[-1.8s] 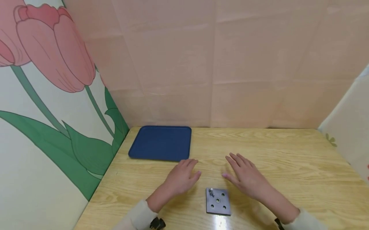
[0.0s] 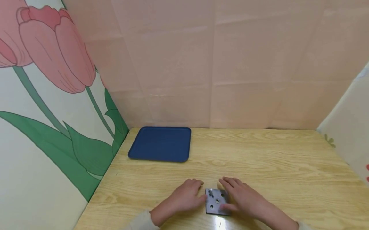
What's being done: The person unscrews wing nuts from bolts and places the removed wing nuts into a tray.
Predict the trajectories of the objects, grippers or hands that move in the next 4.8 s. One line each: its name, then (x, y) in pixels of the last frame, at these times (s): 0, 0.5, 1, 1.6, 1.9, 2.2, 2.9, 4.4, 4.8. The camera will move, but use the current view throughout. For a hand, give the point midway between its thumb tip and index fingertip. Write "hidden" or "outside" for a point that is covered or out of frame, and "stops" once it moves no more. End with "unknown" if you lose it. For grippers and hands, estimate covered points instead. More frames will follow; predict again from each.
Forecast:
square metal plate with holes and bolt: (217, 202) (217, 202) (217, 201) (216, 189) (214, 184) (212, 182) (211, 177) (211, 174) (212, 173)
small metal wing nut: (211, 194) (211, 194) (211, 194) (213, 181) (212, 177) (210, 175) (209, 170) (208, 164) (209, 163)
left hand: (212, 190) (213, 193) (213, 193) (211, 182) (210, 175) (210, 174) (213, 173) (215, 169) (216, 169)
right hand: (226, 193) (223, 201) (223, 201) (223, 190) (221, 185) (220, 183) (218, 178) (215, 164) (216, 164)

